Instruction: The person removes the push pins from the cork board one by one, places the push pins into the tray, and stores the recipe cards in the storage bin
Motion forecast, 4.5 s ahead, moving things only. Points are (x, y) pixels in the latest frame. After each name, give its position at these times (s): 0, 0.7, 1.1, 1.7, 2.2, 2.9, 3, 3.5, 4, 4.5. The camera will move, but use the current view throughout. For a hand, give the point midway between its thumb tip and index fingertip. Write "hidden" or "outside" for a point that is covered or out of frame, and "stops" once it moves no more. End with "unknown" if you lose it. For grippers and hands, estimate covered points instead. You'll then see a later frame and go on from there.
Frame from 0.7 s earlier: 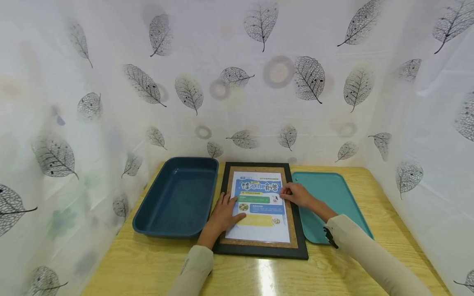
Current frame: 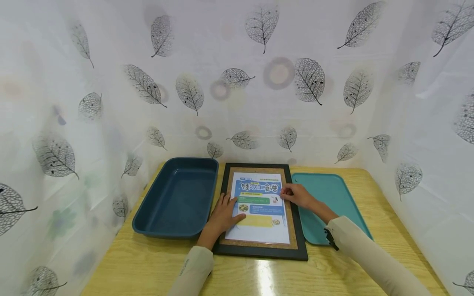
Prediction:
small push pin: (281, 195) (283, 192) (285, 191) (290, 190) (294, 190) (297, 193) (298, 193) (298, 193) (297, 193) hidden
right hand: (281, 197) (284, 194) (286, 193) (291, 191) (295, 191) (299, 193) (299, 194) (299, 194) (297, 192) (290, 193)

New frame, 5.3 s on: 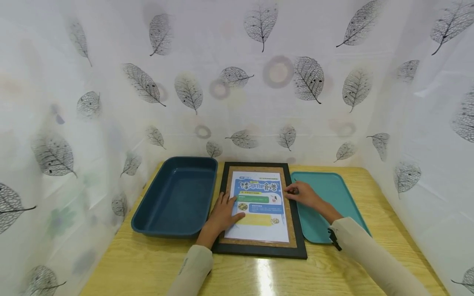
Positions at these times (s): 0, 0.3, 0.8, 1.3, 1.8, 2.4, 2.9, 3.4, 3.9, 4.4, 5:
colorful recipe card: (256, 205) (256, 205) (256, 205) (256, 205) (257, 204) (258, 202) (258, 200) (238, 185) (207, 183) (185, 188) hidden
left hand: (240, 205) (239, 205) (234, 202) (233, 204) (233, 204) (232, 195) (231, 192) (209, 183) (178, 183) (157, 188) unknown

